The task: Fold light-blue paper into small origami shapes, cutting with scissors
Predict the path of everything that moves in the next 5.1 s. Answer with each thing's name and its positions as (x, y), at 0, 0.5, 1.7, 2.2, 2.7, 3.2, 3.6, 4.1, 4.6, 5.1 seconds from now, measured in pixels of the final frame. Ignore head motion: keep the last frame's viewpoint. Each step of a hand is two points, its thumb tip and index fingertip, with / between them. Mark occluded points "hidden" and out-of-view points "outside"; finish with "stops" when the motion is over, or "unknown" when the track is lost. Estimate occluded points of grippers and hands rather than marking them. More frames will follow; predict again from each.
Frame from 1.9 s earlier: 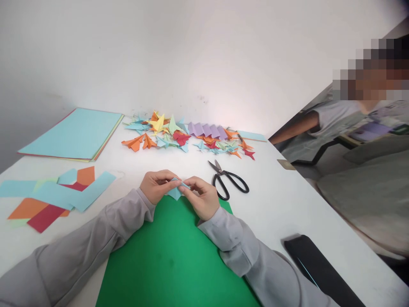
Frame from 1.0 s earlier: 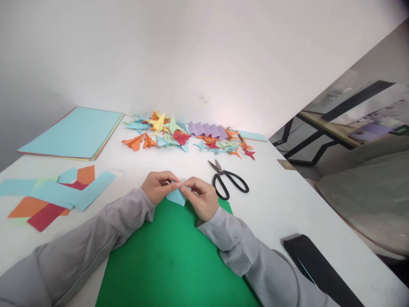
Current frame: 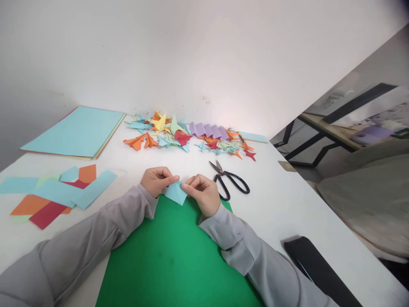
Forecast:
small folded light-blue paper: (177, 192) (182, 186) (182, 191) (182, 188) (185, 185) (186, 183) (186, 186) (185, 191) (185, 193) (184, 183)
left hand: (181, 177)/(170, 182) (186, 184)/(180, 185) (185, 189)/(175, 188) (185, 189)/(184, 191) (186, 190)/(183, 195) (189, 190)/(176, 196) (189, 191)/(177, 199) (185, 180)/(180, 195) (185, 183)/(180, 191) (184, 182)/(182, 181)
right hand: (181, 185)/(190, 190) (188, 178)/(188, 185) (184, 185)/(188, 186) (182, 186)/(186, 184) (185, 184)/(189, 186) (190, 176)/(190, 186) (189, 176)/(189, 190) (190, 176)/(187, 189) (187, 179)/(186, 186) (185, 184)/(185, 182)

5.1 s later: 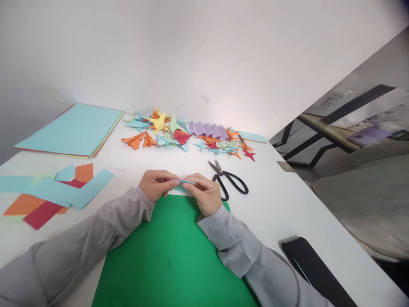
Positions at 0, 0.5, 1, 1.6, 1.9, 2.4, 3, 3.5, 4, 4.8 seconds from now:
small folded light-blue paper: (183, 183) (184, 180) (184, 177) (184, 179) (184, 179) (185, 176) (176, 185) (176, 189) (176, 185) (182, 185)
left hand: (182, 182)/(181, 181) (183, 184)/(182, 180) (181, 177)/(180, 171) (183, 180)/(178, 176) (183, 186)/(177, 177) (183, 185)/(178, 177) (183, 183)/(177, 188) (183, 184)/(175, 190) (179, 176)/(177, 185) (182, 181)/(181, 185)
right hand: (183, 184)/(183, 182) (184, 185)/(183, 180) (182, 182)/(187, 174) (180, 184)/(186, 182) (180, 185)/(187, 182) (181, 186)/(187, 174) (180, 184)/(181, 186) (183, 183)/(183, 186) (178, 184)/(183, 185) (186, 178)/(190, 183)

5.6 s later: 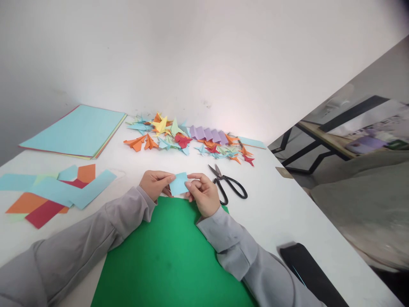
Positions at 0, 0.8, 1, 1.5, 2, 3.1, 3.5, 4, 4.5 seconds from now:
small folded light-blue paper: (179, 183) (181, 177) (180, 176) (180, 176) (185, 178) stops
left hand: (178, 177)/(179, 177) (183, 190)/(181, 173) (183, 187)/(180, 172) (183, 186)/(182, 173) (183, 187)/(181, 181) (182, 186)/(180, 182) (181, 186)/(180, 184) (182, 187)/(177, 185) (183, 184)/(177, 188)

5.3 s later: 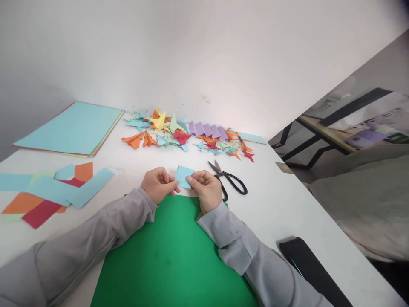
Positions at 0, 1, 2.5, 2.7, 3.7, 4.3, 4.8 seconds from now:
left hand: (182, 182)/(169, 182) (184, 187)/(172, 173) (184, 187)/(179, 169) (185, 188)/(178, 169) (177, 181)/(175, 165) (185, 184)/(177, 171) (186, 185)/(179, 171)
right hand: (187, 177)/(194, 178) (188, 177)/(197, 176) (187, 177)/(198, 174) (188, 177)/(198, 174) (188, 177)/(198, 175) (181, 182)/(189, 179) (181, 182)/(185, 188)

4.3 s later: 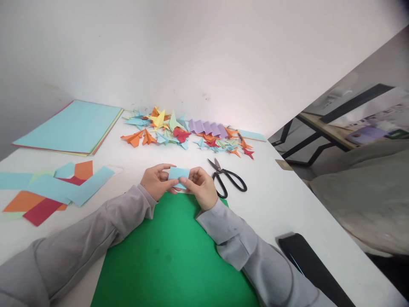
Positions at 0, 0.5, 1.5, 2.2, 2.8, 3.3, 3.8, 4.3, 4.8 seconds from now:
small folded light-blue paper: (179, 177) (180, 177) (182, 177) (186, 172) (184, 183) (182, 184) stops
left hand: (185, 181)/(177, 169) (185, 182)/(178, 168) (183, 182)/(176, 164) (179, 181)/(178, 163) (182, 184)/(177, 171) (183, 182)/(177, 179) stops
right hand: (180, 180)/(188, 177) (181, 180)/(185, 185) (184, 177)/(184, 185) (187, 174)/(189, 183) (175, 191)/(180, 197) (173, 189)/(178, 198) stops

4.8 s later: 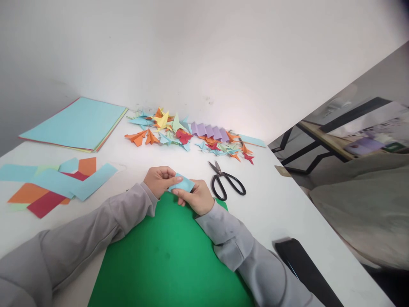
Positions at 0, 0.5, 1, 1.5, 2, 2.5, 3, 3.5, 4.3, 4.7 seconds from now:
small folded light-blue paper: (182, 184) (185, 179) (181, 173) (181, 182) (179, 180) (178, 180) (176, 183) stops
left hand: (185, 179)/(177, 180) (184, 178)/(180, 175) (179, 171)/(177, 169) (185, 180)/(183, 177) (183, 175)/(176, 174) (182, 171)/(178, 175) (183, 176)/(180, 176) stops
right hand: (172, 190)/(178, 198) (174, 185)/(180, 196) (190, 180)/(191, 169) (184, 184)/(185, 180) (188, 180)/(190, 170) (183, 186)/(181, 183) (183, 180)/(185, 175) (178, 187)/(184, 184) (178, 186)/(185, 188) (183, 180)/(184, 189)

